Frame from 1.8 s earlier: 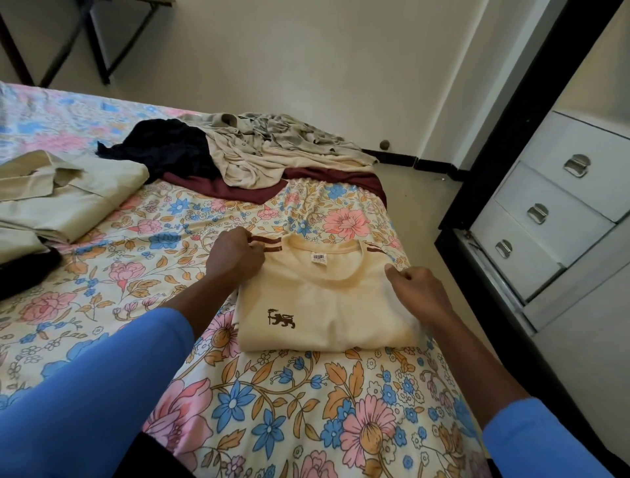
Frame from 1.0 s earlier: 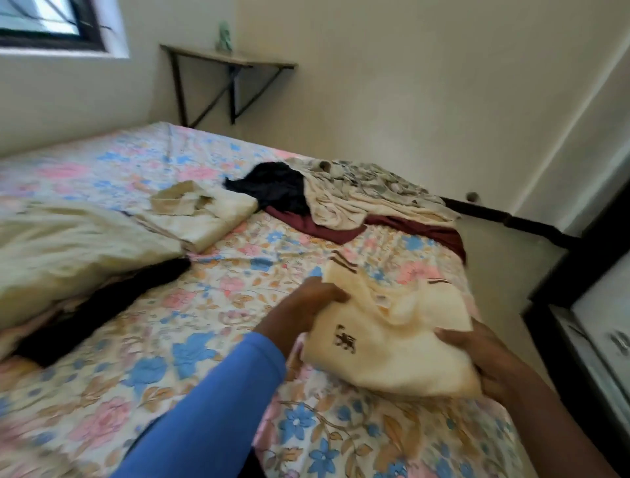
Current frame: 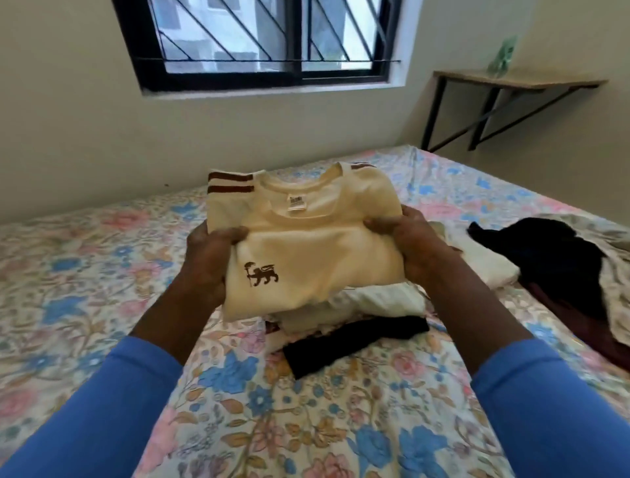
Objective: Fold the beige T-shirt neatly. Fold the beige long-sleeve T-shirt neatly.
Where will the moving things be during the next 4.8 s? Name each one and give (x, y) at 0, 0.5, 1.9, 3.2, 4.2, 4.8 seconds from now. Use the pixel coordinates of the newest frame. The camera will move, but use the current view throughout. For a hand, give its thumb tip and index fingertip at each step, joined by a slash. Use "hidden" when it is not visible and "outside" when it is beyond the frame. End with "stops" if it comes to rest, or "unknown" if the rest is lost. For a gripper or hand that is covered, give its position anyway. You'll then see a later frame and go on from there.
cream T-shirt with lion logo and brown shoulder stripes: (310, 244) (149, 367) hidden (280, 444) stops
plain beige T-shirt: (617, 291) hidden outside outside outside outside
left hand: (247, 232)/(241, 219) (125, 360)/(98, 347) (535, 362)/(520, 327) outside/(551, 474) outside outside
right hand: (362, 226)/(365, 213) (238, 346)/(237, 303) outside outside outside outside

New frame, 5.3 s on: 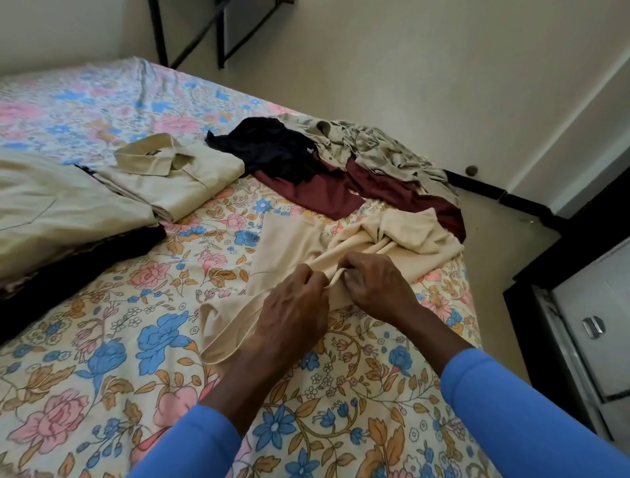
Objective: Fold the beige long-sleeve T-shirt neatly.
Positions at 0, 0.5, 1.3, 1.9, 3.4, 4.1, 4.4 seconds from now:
plain beige T-shirt: (330, 258) (334, 284) hidden hidden (333, 385) (337, 382) (328, 387)
left hand: (328, 286)/(324, 288) (362, 181)/(357, 173) unknown
right hand: (345, 272)/(343, 271) (429, 253)/(423, 250) unknown

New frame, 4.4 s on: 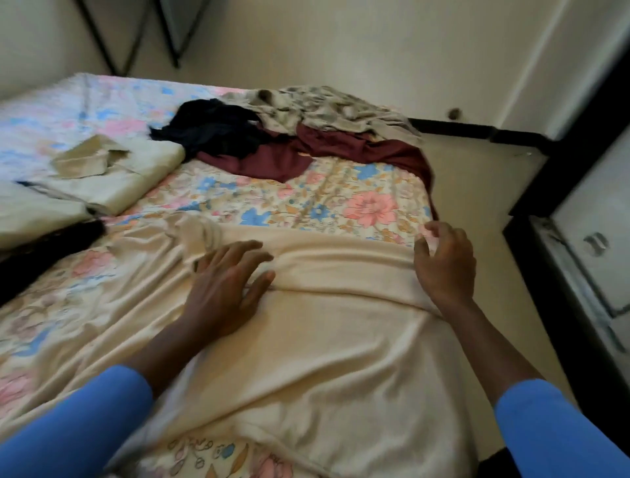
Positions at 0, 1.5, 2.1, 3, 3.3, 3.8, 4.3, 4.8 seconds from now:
plain beige T-shirt: (266, 340) (260, 310) (251, 315) (258, 319) (265, 318) (268, 315) (276, 317) (266, 326)
left hand: (259, 270)/(260, 251) (137, 217)/(133, 221) (113, 232)/(95, 264) (105, 273)/(83, 289) (64, 270)/(62, 286) (91, 276)/(92, 278) (130, 304)/(111, 303) (84, 269)/(92, 270)
right hand: (406, 241)/(410, 232) (166, 256)/(162, 244) (154, 271)/(168, 249) (140, 320)/(159, 301) (182, 279)/(180, 274) (181, 310)/(180, 300) (178, 318)/(174, 302) (177, 272)/(173, 270)

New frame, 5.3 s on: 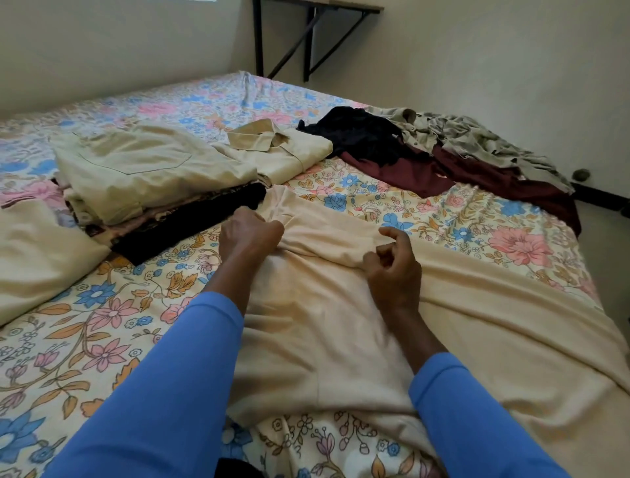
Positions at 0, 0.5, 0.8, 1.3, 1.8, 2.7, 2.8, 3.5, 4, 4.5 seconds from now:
plain beige T-shirt: (433, 320) (427, 327) (418, 330) (387, 334) (380, 327) (407, 334) (406, 340) (411, 363) (422, 369) (452, 329)
left hand: (273, 227)/(264, 229) (262, 238)/(266, 237) (308, 237)/(307, 219) (374, 291)/(385, 261) (415, 305)/(436, 289) (557, 440)/(533, 378) outside/(564, 447) outside outside (442, 306)/(453, 324)
right hand: (369, 253)/(378, 232) (373, 248)/(386, 226) (369, 268)/(383, 235) (456, 318)/(443, 292) (595, 382)/(602, 358) outside outside outside outside outside

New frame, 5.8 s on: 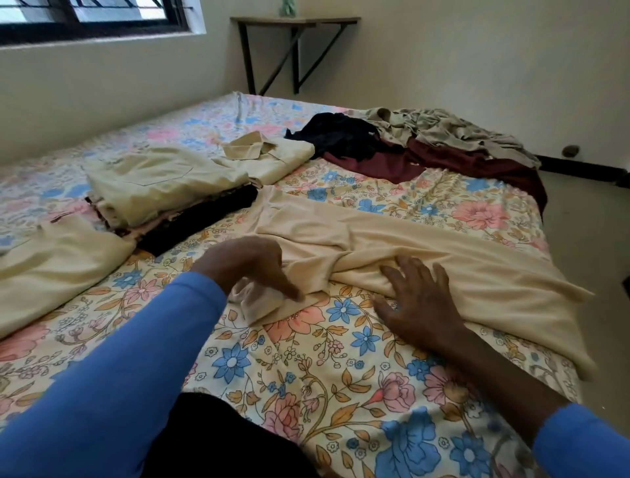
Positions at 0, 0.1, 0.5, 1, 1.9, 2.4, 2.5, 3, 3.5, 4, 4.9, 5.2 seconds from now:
plain beige T-shirt: (389, 261) (389, 262) (396, 255) (366, 247) (376, 250) (377, 259) (377, 262) (384, 262) (397, 258) (392, 258) (393, 257) (364, 252)
left hand: (291, 298)/(274, 278) (277, 294)/(272, 281) (271, 173)/(266, 190) (235, 230)/(230, 235) (285, 196)/(270, 202) (287, 198)/(286, 198) (283, 205)/(284, 204) (295, 194)/(305, 185) (255, 216)/(264, 204) (273, 194)/(261, 208) (315, 212)/(296, 202) (435, 301)/(422, 264)
right hand: (375, 296)/(383, 265) (368, 294)/(371, 265) (342, 285)/(344, 252) (299, 243)/(317, 227) (329, 226)/(325, 205) (345, 214)/(356, 192) (347, 217)/(356, 193) (345, 219)/(359, 195) (324, 251)/(313, 219) (313, 236)/(320, 226) (320, 238)/(336, 214) (522, 294)/(553, 289)

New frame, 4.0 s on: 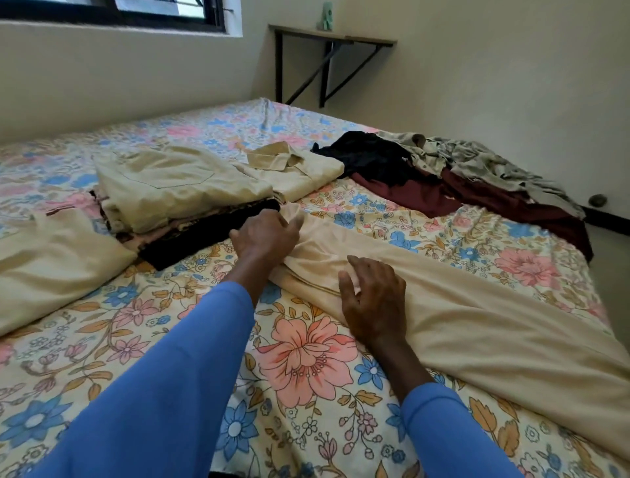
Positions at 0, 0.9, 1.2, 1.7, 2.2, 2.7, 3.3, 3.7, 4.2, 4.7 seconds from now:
plain beige T-shirt: (433, 310) (436, 310) (402, 299) (419, 306) (434, 312) (404, 305) (392, 295) (385, 290) (369, 282) (365, 281)
left hand: (301, 217)/(284, 229) (349, 244)/(326, 229) (493, 379)/(470, 324) (560, 427)/(544, 363) outside (443, 376)/(430, 319) (443, 379)/(438, 323) (412, 278)/(406, 293) (410, 302)/(389, 266) (394, 316)/(380, 308)
right hand: (343, 272)/(350, 259) (353, 277)/(371, 249) (597, 382)/outside outside/(629, 404) outside (611, 375)/(619, 378) outside (464, 265)/(470, 266) (441, 355)/(435, 322) (407, 253)/(412, 256)

